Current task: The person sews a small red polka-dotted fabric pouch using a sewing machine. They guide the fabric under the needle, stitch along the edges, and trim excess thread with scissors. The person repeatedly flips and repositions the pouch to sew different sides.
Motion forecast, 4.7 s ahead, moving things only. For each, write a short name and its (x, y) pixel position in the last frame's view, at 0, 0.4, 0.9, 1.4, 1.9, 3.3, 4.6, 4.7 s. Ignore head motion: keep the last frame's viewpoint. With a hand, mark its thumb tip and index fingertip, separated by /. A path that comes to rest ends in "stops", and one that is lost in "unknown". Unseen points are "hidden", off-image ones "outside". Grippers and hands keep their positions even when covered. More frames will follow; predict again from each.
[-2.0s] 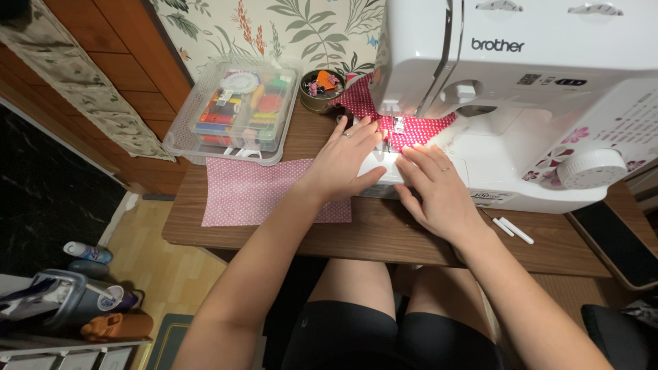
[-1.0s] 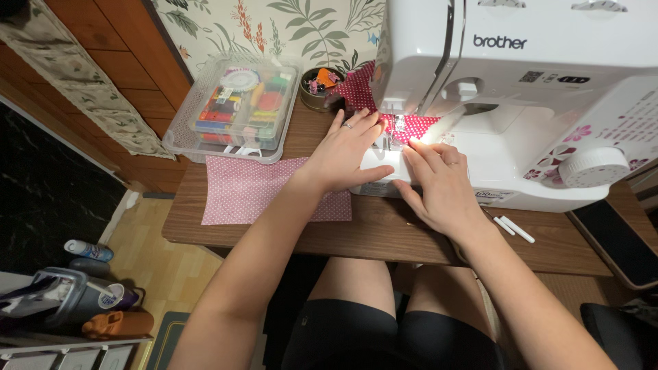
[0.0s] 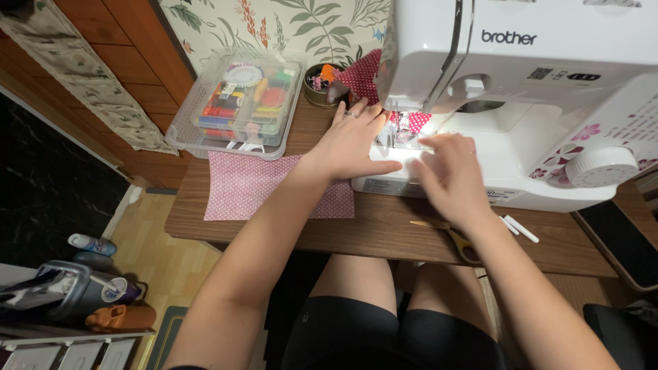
red polka-dot fabric piece with white quilted backing: (367, 84) (365, 79) (365, 73) (351, 66) (301, 113) (380, 209) (384, 200) (384, 199)
left hand: (397, 169)/(381, 114) (395, 164)/(384, 110) (364, 74)/(360, 81) (343, 64)/(345, 65) (290, 158)/(283, 139) (377, 159)/(358, 161) (393, 181)/(387, 153) (393, 179)/(387, 153)
right hand: (417, 165)/(425, 143) (468, 86)/(449, 117) (460, 87)/(440, 112) (454, 111)/(453, 109) (460, 102)/(457, 112) (384, 221)/(366, 218) (409, 163)/(410, 147) (413, 161)/(412, 147)

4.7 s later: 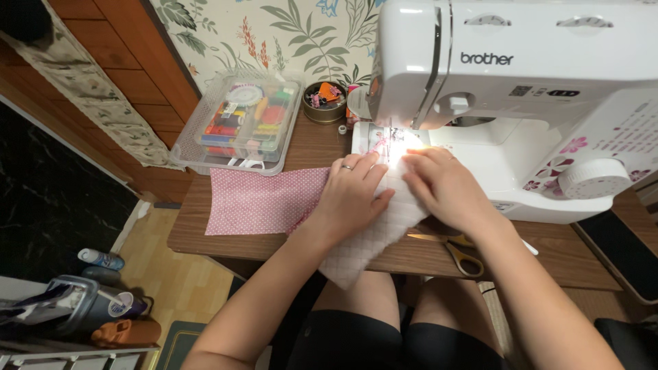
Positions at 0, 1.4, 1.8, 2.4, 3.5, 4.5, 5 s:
red polka-dot fabric piece with white quilted backing: (380, 214) (389, 210) (389, 211) (388, 209) (385, 209) (387, 203) (388, 197)
left hand: (389, 194)/(383, 168) (402, 199)/(400, 160) (404, 197)/(400, 160) (403, 200)/(401, 162) (379, 195)/(383, 165) (382, 192)/(382, 163) (380, 189)/(382, 158)
right hand: (408, 176)/(407, 162) (475, 99)/(458, 107) (462, 100)/(460, 104) (447, 127)/(440, 125) (417, 212)/(395, 172) (414, 220)/(397, 170) (413, 217)/(398, 169)

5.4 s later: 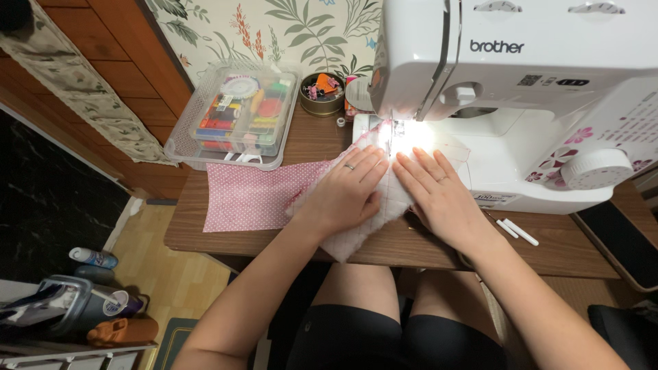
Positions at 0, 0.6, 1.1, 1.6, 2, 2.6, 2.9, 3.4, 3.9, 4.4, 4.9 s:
red polka-dot fabric piece with white quilted backing: (389, 185) (387, 177) (385, 166) (385, 155) (382, 148) (378, 140) (375, 136) (370, 132) (366, 128) (362, 126) (354, 123)
left hand: (374, 194)/(385, 161) (381, 222)/(385, 158) (380, 220)/(385, 161) (378, 209)/(383, 162) (376, 206)/(382, 159) (377, 199)/(382, 157) (374, 195)/(383, 157) (372, 188)/(384, 160) (372, 184)/(383, 159) (371, 178)/(385, 155) (368, 170)/(381, 147)
right hand: (417, 198)/(396, 162) (413, 195)/(396, 162) (413, 198)/(399, 167) (412, 200)/(398, 167) (412, 202)/(397, 169) (414, 201)/(395, 170) (415, 200)/(395, 170) (413, 200)/(394, 170) (411, 203)/(394, 170) (407, 202)/(394, 173) (456, 137)/(448, 131)

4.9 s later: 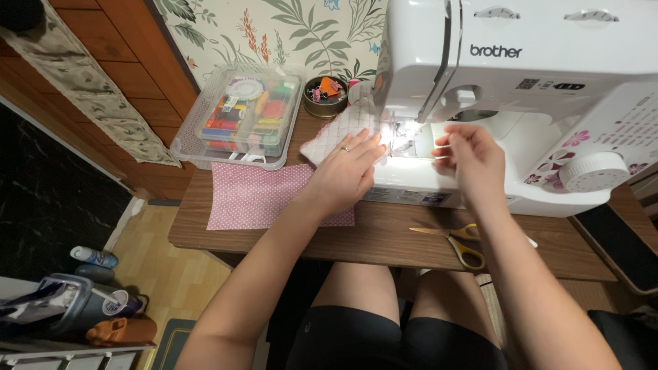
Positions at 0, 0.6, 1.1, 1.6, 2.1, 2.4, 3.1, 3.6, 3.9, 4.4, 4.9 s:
red polka-dot fabric piece with white quilted backing: (356, 123) (349, 120) (348, 116) (352, 131) (352, 151) (364, 163) (339, 110) (358, 194) (370, 181) (378, 171) (384, 170)
left hand: (369, 169)/(382, 148) (370, 165)/(383, 140) (373, 139)/(373, 122) (342, 103)/(333, 108) (332, 159)/(336, 157) (340, 172)/(345, 175) (304, 132)/(317, 124) (314, 170)/(336, 168) (336, 172)/(365, 159) (380, 177)/(381, 144) (386, 174)/(379, 144)
right hand: (456, 138)/(448, 133) (460, 99)/(442, 120) (454, 104)/(438, 123) (446, 101)/(442, 118) (451, 104)/(448, 104) (431, 138)/(425, 143) (360, 194)/(358, 164) (398, 227)/(391, 202) (411, 220)/(414, 200) (419, 213)/(415, 187) (450, 140)/(438, 138)

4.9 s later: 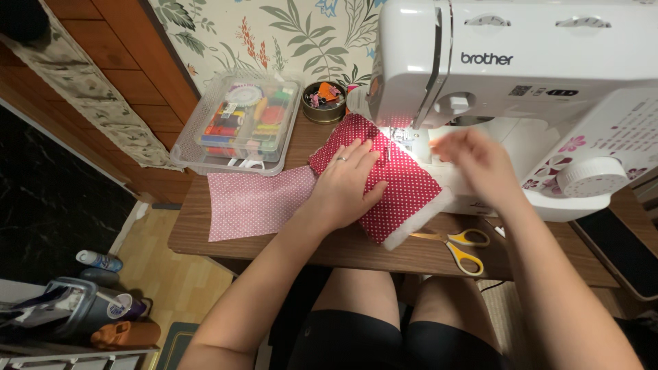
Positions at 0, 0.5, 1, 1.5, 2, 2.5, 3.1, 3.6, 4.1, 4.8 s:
red polka-dot fabric piece with white quilted backing: (382, 179) (385, 175) (386, 174) (387, 174) (387, 174) (381, 176) (382, 173) (382, 170) (383, 163) (379, 154)
left hand: (384, 183)/(377, 152) (383, 176)/(377, 145) (383, 177)/(376, 145) (388, 177)/(376, 142) (388, 178)/(375, 140) (367, 218)/(382, 161) (365, 222)/(381, 162) (366, 215)/(382, 160) (370, 212)/(382, 171) (374, 208)/(382, 171)
right hand: (448, 149)/(437, 146) (458, 97)/(444, 109) (451, 101)/(441, 110) (447, 103)/(439, 111) (436, 115)/(426, 117) (412, 206)/(399, 170) (413, 221)/(398, 171) (410, 220)/(396, 168) stops

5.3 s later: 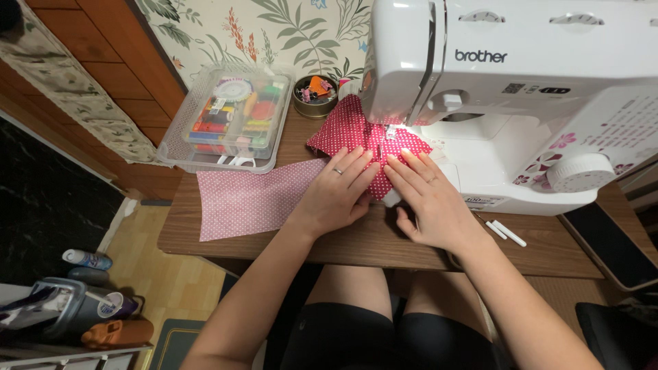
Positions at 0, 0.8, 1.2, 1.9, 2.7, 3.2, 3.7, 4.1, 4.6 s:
red polka-dot fabric piece with white quilted backing: (373, 142) (371, 136) (370, 132) (367, 126) (364, 118) (360, 111) (358, 105) (354, 99) (352, 92)
left hand: (366, 197)/(377, 165) (364, 198)/(376, 165) (359, 198)/(372, 164) (363, 202)/(372, 161) (370, 196)/(372, 150) (372, 189)/(372, 146) (373, 174)/(373, 139) (370, 167)/(373, 136) (368, 148)/(371, 127)
right hand: (403, 209)/(387, 165) (403, 211)/(387, 167) (403, 211)/(388, 168) (403, 211)/(387, 169) (403, 211)/(389, 165) (404, 210)/(391, 166) (412, 198)/(406, 160) (453, 121)/(444, 127) (446, 103)/(434, 126)

